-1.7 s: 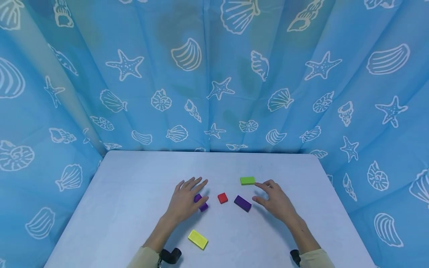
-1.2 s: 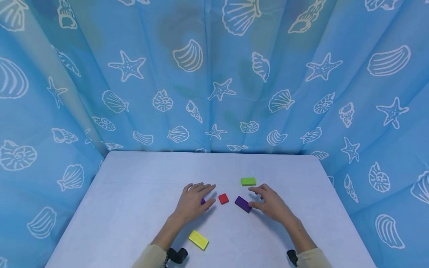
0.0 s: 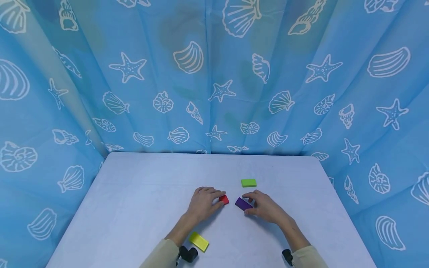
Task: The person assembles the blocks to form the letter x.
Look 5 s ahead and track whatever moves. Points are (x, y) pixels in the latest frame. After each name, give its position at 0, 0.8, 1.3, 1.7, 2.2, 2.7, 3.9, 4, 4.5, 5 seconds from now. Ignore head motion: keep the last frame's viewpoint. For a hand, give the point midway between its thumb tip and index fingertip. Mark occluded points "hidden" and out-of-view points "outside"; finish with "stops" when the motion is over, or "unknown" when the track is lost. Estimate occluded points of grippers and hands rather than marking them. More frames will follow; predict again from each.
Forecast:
dark purple rectangular block: (244, 205) (244, 204) (244, 205) (244, 205) (244, 205) (243, 205) (237, 207) (236, 207) (232, 210) (231, 210)
right hand: (245, 202) (245, 203) (245, 203) (245, 203) (245, 203) (244, 203) (239, 205) (238, 206) (236, 210) (234, 210)

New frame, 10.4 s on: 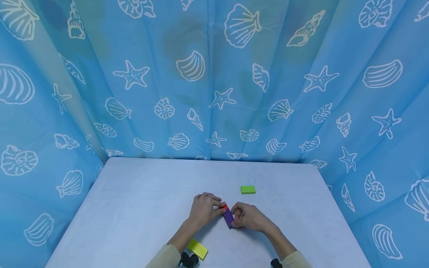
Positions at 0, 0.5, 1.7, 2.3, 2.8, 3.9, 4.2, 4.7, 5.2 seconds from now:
right hand: (234, 215) (234, 215) (245, 197) (248, 192) (249, 187) stops

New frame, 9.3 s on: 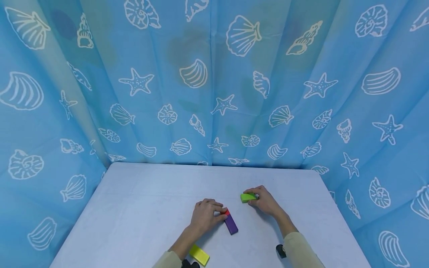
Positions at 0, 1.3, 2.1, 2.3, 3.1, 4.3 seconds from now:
lime green rectangular block: (249, 197) (248, 200) (246, 201) (245, 202) (242, 203) (238, 205)
right hand: (249, 195) (247, 198) (246, 199) (245, 199) (242, 201) (238, 203)

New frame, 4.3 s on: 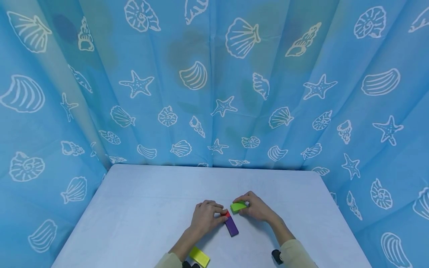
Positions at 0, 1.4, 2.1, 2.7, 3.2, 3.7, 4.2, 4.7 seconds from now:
right hand: (239, 205) (236, 208) (236, 208) (236, 208) (235, 207) (235, 207) (233, 214) (234, 215)

